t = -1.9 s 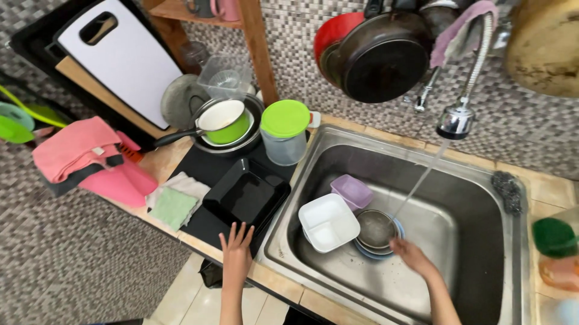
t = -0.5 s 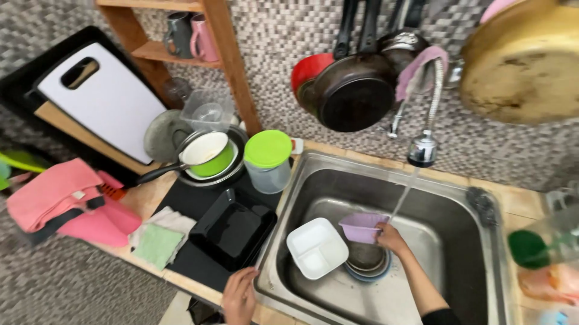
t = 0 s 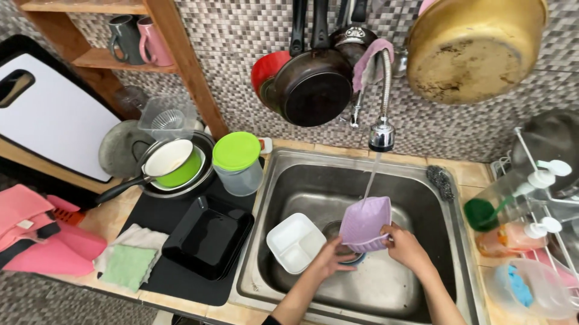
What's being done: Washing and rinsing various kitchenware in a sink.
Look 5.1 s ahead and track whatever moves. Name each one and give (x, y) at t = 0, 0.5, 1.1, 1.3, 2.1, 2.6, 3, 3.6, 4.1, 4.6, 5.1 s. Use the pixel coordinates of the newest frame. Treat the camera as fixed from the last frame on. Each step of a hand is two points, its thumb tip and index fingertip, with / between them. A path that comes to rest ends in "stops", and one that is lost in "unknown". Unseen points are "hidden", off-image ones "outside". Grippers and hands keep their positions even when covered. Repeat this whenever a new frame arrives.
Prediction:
purple plastic container: (365, 224) (359, 237) (349, 203) (353, 197) (378, 197) (378, 222) (358, 227) (368, 208) (385, 206) (400, 199) (386, 192)
left hand: (340, 235)/(340, 233) (343, 238)/(347, 238) (328, 229)/(325, 200) (331, 228)/(327, 198) (367, 224)/(364, 215) (362, 238)/(366, 236) (340, 241)/(340, 216) (344, 237)/(325, 217) (345, 218)/(346, 208) (367, 194)/(369, 184) (346, 196)/(352, 195)
right hand: (387, 243)/(381, 234) (374, 260)/(374, 254) (370, 237)/(372, 214) (372, 225)/(372, 210) (403, 220)/(409, 203) (405, 236)/(408, 222) (362, 230)/(364, 223) (389, 214)/(384, 205) (426, 218)/(412, 205) (432, 221)/(425, 209) (419, 204)/(413, 194)

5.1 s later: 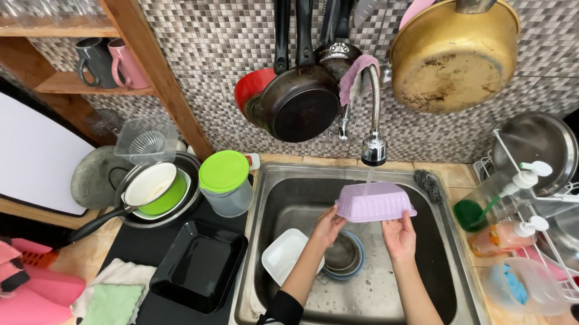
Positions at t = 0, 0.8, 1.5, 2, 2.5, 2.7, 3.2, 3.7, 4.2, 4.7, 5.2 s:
purple plastic container: (375, 202) (352, 215) (355, 207) (371, 232) (369, 219) (365, 218) (358, 234) (373, 250) (374, 250) (370, 254) (362, 270)
left hand: (335, 206)/(341, 204) (339, 227)/(346, 226) (317, 203)/(321, 196) (351, 246)/(365, 240) (321, 228)/(341, 226) (342, 236)/(343, 229) (331, 241)/(338, 213) (339, 263)/(361, 253) (342, 269)/(347, 252) (335, 266)/(351, 253) (334, 285)/(331, 279)
right hand: (407, 211)/(401, 201) (360, 228)/(353, 217) (389, 226)/(380, 218) (412, 223)/(380, 220) (394, 232)/(401, 209) (385, 244)/(398, 210) (380, 244)/(369, 241) (376, 241)/(358, 231) (380, 248)/(365, 239) (387, 243)/(368, 234) (406, 267)/(385, 255)

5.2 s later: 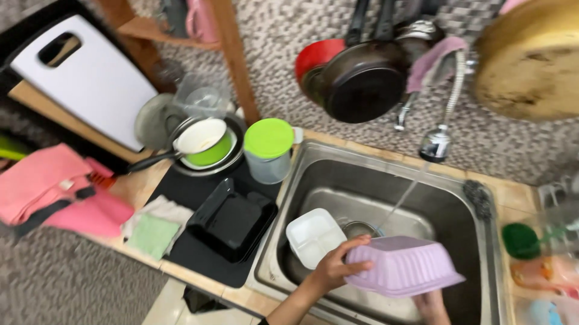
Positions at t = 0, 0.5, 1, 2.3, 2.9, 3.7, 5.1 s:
purple plastic container: (402, 265) (358, 254) (334, 241) (342, 263) (178, 227) (191, 262) (194, 255)
black rectangular tray: (232, 219) (232, 219) (232, 219) (232, 219) (240, 217) (244, 207) (240, 208)
left hand: (367, 273)/(368, 265) (336, 260)/(350, 263) (310, 263)/(318, 245) (326, 270)/(332, 257) (169, 251)/(167, 246) (174, 251)/(175, 249) (176, 224)/(169, 213)
right hand: (441, 276)/(420, 259) (446, 262)/(430, 267) (397, 260)/(387, 245) (390, 263)/(377, 250) (272, 207)/(283, 198) (284, 191)/(284, 188) (317, 213)/(313, 215)

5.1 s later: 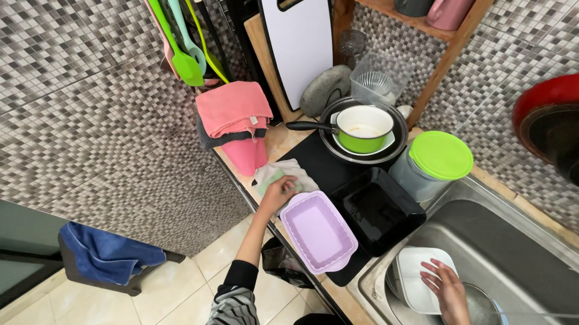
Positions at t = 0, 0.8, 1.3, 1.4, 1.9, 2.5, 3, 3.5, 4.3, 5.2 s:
white divided food container: (426, 280) (426, 280) (426, 280) (426, 280) (426, 280) (426, 280) (470, 306) outside outside outside
green and white cleaning cloths: (284, 180) (291, 191) (293, 164) stops
left hand: (296, 193)/(295, 179) (289, 186)/(290, 167) (286, 146)/(282, 131) (279, 152)/(278, 149) (284, 190)/(282, 184) (309, 249)/(307, 244) (351, 282)/(350, 274) outside/(471, 324) (528, 322)/(527, 323) (550, 317)/(538, 299)
right hand: (443, 264)/(431, 261) (446, 275)/(433, 273) (459, 285)/(447, 281) (472, 287)/(459, 284) (566, 292)/(559, 282) (437, 301)/(443, 305) (494, 320)/(488, 317) outside outside outside

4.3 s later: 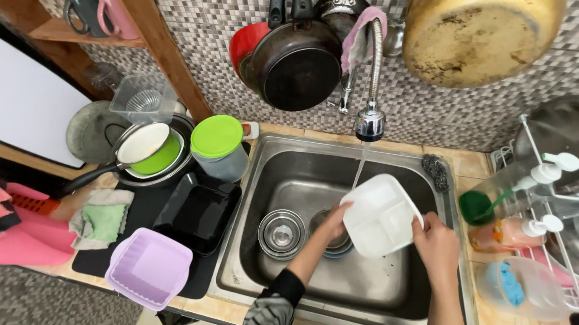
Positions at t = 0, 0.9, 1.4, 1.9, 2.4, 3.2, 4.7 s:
white divided food container: (382, 216) (379, 193) (370, 216) (355, 204) (360, 223) (352, 185) (355, 215)
left hand: (353, 201)/(357, 201) (351, 191)/(347, 183) (341, 188)/(356, 194) (323, 191)/(325, 186) (332, 204)/(337, 198) (328, 180)/(331, 166) (336, 200)/(336, 187)
right hand: (414, 220)/(423, 229) (394, 208)/(408, 193) (405, 214)/(398, 207) (384, 212)/(386, 208) (345, 176)/(348, 183) (342, 182)/(341, 191) (347, 197)/(350, 203)

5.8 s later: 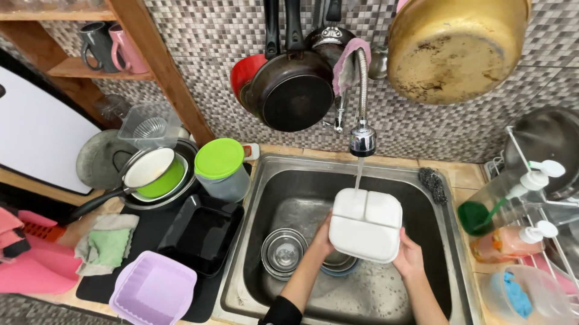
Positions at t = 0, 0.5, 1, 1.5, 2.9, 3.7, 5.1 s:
white divided food container: (365, 225) (383, 213) (360, 205) (347, 210) (345, 193) (343, 211) (362, 209)
left hand: (332, 208)/(345, 209) (351, 193)/(357, 195) (326, 193)/(335, 192) (324, 208)/(328, 205) (315, 201)/(331, 193) (323, 222)/(332, 216) (326, 197)/(335, 196)
right hand: (403, 228)/(392, 222) (413, 224)/(402, 219) (412, 218)/(395, 209) (395, 220)/(380, 211) (373, 212)/(370, 197) (376, 210)/(374, 199) (397, 221)/(392, 212)

